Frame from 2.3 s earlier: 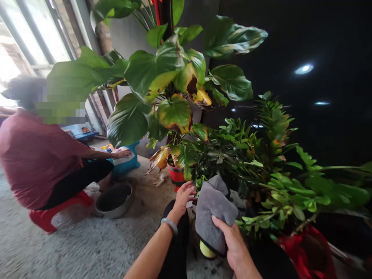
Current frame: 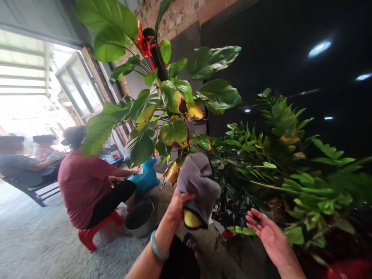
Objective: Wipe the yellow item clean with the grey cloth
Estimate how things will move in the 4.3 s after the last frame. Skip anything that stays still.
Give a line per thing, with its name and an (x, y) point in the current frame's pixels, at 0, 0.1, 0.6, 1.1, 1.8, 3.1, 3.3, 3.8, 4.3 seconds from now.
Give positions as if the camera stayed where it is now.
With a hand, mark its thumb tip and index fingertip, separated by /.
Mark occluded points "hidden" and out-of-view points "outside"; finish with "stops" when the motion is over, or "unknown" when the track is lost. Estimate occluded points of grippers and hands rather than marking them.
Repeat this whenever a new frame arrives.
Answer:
grey cloth with yellow underside: (198, 189) (195, 175) (202, 179) (202, 182) (208, 173) (238, 219) (235, 183) (233, 194) (232, 210)
left hand: (196, 196)/(195, 183) (196, 182)/(193, 172) (198, 180)/(199, 172) (199, 188)/(202, 181) (206, 179)/(206, 173) (231, 223)/(230, 212) (228, 192)/(228, 181) (222, 199)/(222, 190) (218, 211)/(221, 201)
right hand: (262, 214)/(255, 212) (259, 213)/(253, 211) (264, 213)/(256, 212) (265, 214)/(258, 212) (264, 213)/(257, 210) (271, 214)/(266, 214) (272, 212)/(261, 211) stops

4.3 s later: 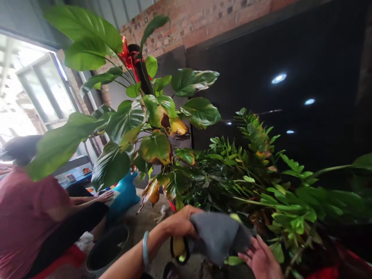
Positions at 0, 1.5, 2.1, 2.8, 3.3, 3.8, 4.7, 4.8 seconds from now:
grey cloth with yellow underside: (216, 236) hidden (178, 229) (181, 200) (183, 200) (200, 201) (221, 245) (221, 241)
right hand: (255, 235)/(243, 232) (263, 237)/(248, 237) (261, 236)/(247, 237) (253, 237)/(242, 234) (253, 238)/(244, 234) (251, 239)/(244, 234) (256, 238)/(252, 242) (257, 237)/(250, 240)

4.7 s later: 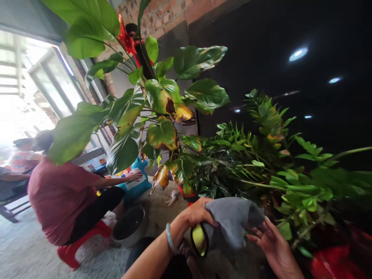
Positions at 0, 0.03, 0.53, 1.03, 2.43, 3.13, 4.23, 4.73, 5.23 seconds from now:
grey cloth with yellow underside: (228, 221) (228, 217) (222, 230) hidden (194, 175) (199, 194) (202, 204) (216, 195) (221, 190)
left hand: (221, 225)/(221, 213) (220, 219)/(220, 207) (212, 230)/(215, 219) unknown
right hand: (264, 216)/(258, 220) (264, 216)/(257, 218) (263, 216)/(254, 214) (261, 217)/(252, 215) (256, 218)/(250, 215) (252, 220)/(249, 215) (251, 220)/(248, 214) (254, 220)/(251, 215) (256, 218)/(251, 215)

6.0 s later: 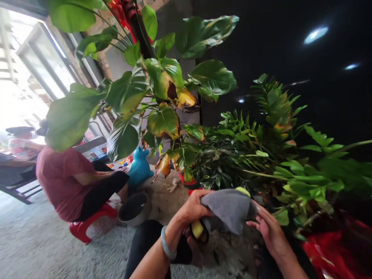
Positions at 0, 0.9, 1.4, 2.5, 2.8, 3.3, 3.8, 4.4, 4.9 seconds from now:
grey cloth with yellow underside: (226, 210) (221, 201) (202, 190) (198, 186) (188, 180) (214, 198) (225, 203) (227, 202) (224, 214)
left hand: (216, 214)/(219, 199) (210, 205)/(215, 192) (199, 194)/(197, 184) (197, 190)/(194, 183) (188, 183)/(184, 177) (205, 206)/(204, 192) (219, 214)/(219, 196) (218, 209)/(221, 195) (214, 215)/(221, 203)

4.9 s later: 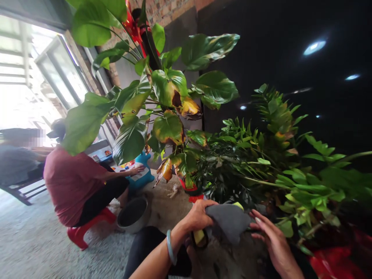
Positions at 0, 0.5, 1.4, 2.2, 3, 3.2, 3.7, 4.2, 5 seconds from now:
grey cloth with yellow underside: (226, 222) (229, 231) (214, 181) (216, 219) (199, 186) (202, 210) (208, 204) (202, 192) (210, 216)
left hand: (216, 222)/(223, 210) (217, 229)/(227, 220) (210, 198)/(208, 188) (200, 220)/(204, 212) (199, 196)/(197, 184) (201, 217)/(200, 208) (201, 212)/(203, 199) (198, 200)/(198, 191) (202, 221)/(209, 205)

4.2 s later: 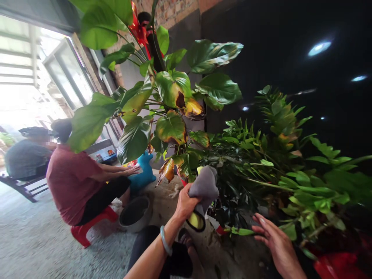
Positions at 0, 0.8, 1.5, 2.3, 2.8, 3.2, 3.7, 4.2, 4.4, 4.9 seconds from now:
grey cloth with yellow underside: (203, 192) (212, 217) (211, 179) (228, 213) (222, 193) (235, 192) (228, 194) (226, 203) (227, 210) (219, 200)
left hand: (200, 201)/(200, 191) (203, 222)/(211, 206) (208, 187)/(205, 173) (221, 216)/(226, 201) (217, 201)/(220, 186) (229, 202)/(228, 181) (221, 203)/(224, 186) (220, 211)/(223, 193) (219, 217)/(222, 200) (213, 208)/(215, 192)

